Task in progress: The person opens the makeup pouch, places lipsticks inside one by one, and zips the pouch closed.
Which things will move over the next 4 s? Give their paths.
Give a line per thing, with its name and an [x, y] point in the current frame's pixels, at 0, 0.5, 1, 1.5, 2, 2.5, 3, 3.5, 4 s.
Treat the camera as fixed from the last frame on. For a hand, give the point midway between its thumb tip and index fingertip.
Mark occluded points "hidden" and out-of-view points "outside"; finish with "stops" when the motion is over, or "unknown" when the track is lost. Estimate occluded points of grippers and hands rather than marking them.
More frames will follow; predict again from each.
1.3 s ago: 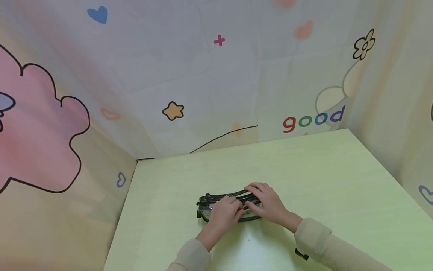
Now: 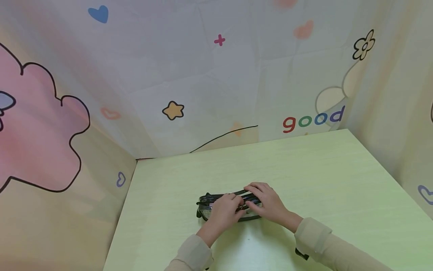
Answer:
left hand: [245, 204] [243, 201] [238, 198] [231, 197] [222, 199] [214, 198] [207, 195] [197, 197] [197, 200]

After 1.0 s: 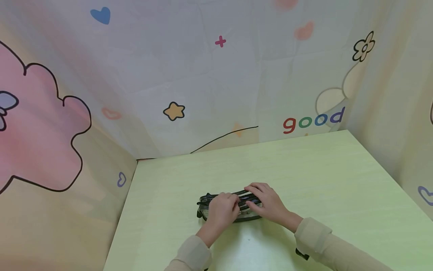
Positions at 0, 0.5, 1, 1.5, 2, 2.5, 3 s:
left hand: [238, 198] [231, 197] [222, 199] [215, 198] [207, 195] [197, 197] [197, 200]

